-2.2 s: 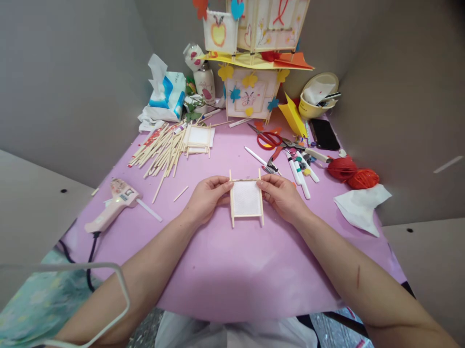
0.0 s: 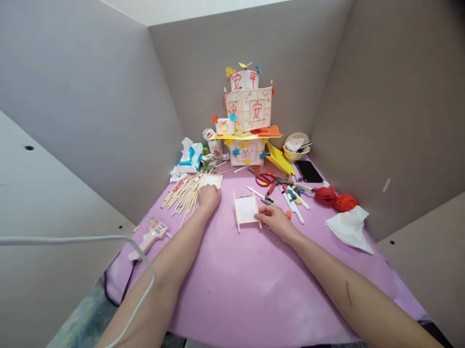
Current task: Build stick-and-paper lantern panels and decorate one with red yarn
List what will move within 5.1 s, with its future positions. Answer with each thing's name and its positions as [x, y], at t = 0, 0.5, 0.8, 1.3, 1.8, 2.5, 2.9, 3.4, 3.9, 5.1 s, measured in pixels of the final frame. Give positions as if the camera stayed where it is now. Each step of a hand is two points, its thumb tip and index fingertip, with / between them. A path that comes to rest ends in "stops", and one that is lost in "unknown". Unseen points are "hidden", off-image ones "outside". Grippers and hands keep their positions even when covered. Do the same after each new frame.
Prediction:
small stick-and-paper panel: [246, 210] [247, 208] [231, 191] stops
stick panel with overhanging white paper: [212, 181] [207, 182] [203, 188] [245, 223] [251, 224] [251, 226] [249, 227] [250, 230] [249, 229] [246, 230]
left hand: [220, 190]/[219, 192] [199, 181]/[202, 184] [193, 206]/[195, 211] [232, 239]/[229, 246] [234, 241]/[235, 246] [229, 222]/[229, 227] [226, 223]/[229, 223] [227, 225]/[230, 221] [227, 227]/[228, 228] [241, 239]/[242, 219]
right hand: [255, 215]/[258, 217] [253, 213]/[256, 214] [233, 191]/[239, 197] [266, 202]/[257, 210] [265, 224]/[261, 215] [266, 222]/[260, 223] [270, 226]/[254, 223] [276, 226]/[266, 223] [273, 226]/[270, 230] [251, 239]/[245, 219]

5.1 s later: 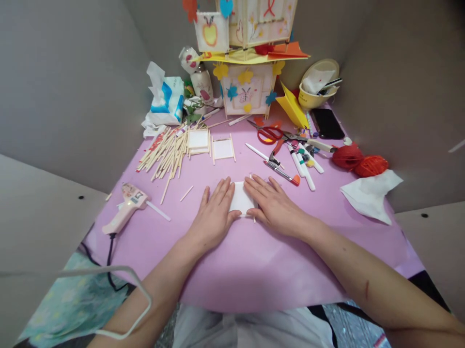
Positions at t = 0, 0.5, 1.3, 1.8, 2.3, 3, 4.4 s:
pink hot glue gun: [131, 201] [131, 201] [127, 201] [226, 224] stops
left hand: [236, 209]/[237, 185] [194, 196]/[192, 174] [137, 210]/[132, 208] [233, 238]/[233, 251] stops
right hand: [249, 209]/[241, 186] [255, 198]/[249, 177] [258, 196]/[253, 186] [260, 197]/[254, 189] [258, 199]/[251, 190] stops

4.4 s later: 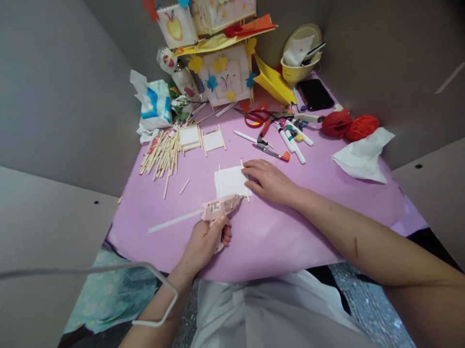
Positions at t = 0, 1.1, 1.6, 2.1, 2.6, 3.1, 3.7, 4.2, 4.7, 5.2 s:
pink hot glue gun: [220, 208] [213, 209] [209, 213] [205, 215] [199, 216] [197, 216] [193, 217] [194, 217] [187, 215] [212, 209]
left hand: [226, 215]/[231, 227] [218, 217]/[223, 230] [214, 222]/[217, 238] [211, 225]/[216, 227] [207, 224]/[211, 241] [205, 223]/[209, 240] [203, 224]/[207, 239] [203, 223]/[207, 240] [197, 221]/[203, 229] [220, 217]/[225, 229]

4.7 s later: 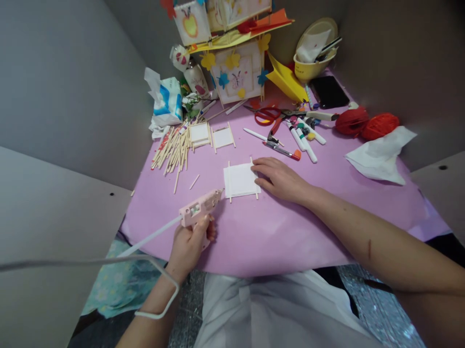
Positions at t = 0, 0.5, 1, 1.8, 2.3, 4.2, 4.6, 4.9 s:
pink hot glue gun: [199, 208] [224, 203] [240, 200] [241, 200] [237, 200] hidden [153, 188] [153, 190]
left hand: [207, 215]/[213, 223] [230, 212]/[235, 224] [244, 209]/[245, 228] [245, 208]/[244, 231] [242, 209]/[240, 233] unknown
right hand: [257, 179]/[249, 172] [258, 179]/[250, 172] [257, 179]/[250, 171] [258, 179]/[250, 172] [257, 179]/[250, 171] [257, 180]/[250, 172] [260, 178]/[251, 168] [263, 189]/[259, 179]

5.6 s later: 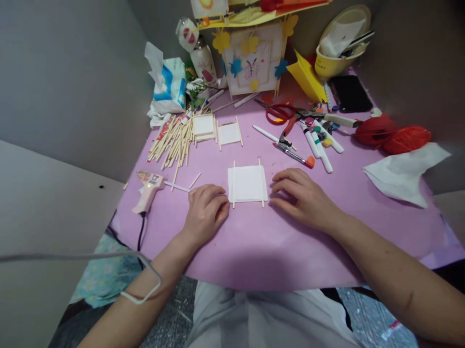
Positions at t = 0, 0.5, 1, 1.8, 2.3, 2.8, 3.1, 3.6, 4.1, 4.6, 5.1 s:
left hand: [226, 203]/[228, 202] [225, 201]/[228, 200] [223, 199]/[225, 198] [224, 202]/[226, 203] [226, 203]/[228, 205] [225, 204]/[228, 204] [225, 205]/[227, 204] [235, 212]/[233, 188] [235, 209]/[236, 188] stops
right hand: [274, 198]/[272, 195] [264, 202]/[261, 197] [243, 203]/[237, 188] [239, 201]/[237, 180] [239, 205]/[227, 170] [238, 202]/[226, 169] [239, 199]/[229, 168] [243, 207]/[228, 173] [243, 205]/[225, 179] [243, 204]/[226, 181] [244, 201]/[227, 182]

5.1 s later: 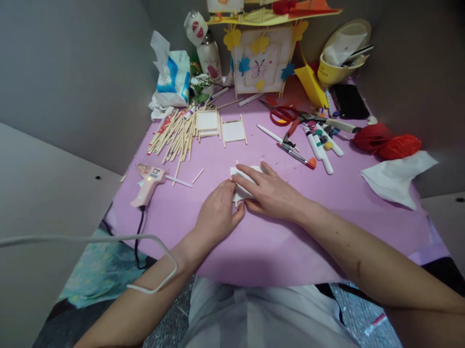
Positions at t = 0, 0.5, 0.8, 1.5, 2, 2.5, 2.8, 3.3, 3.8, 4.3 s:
left hand: [239, 203]/[240, 186] [238, 200]/[241, 185] [237, 198]/[239, 184] [233, 200]/[235, 182] [232, 202]/[235, 187] [230, 202]/[232, 202] [229, 200]/[232, 201] [230, 198]/[231, 197] [221, 201]/[232, 197] [225, 208]/[236, 200]
right hand: [249, 197]/[233, 178] [248, 200]/[234, 178] [247, 196]/[236, 176] [246, 196]/[238, 173] [241, 200]/[234, 173] [241, 199]/[233, 172] [240, 197]/[235, 171] stops

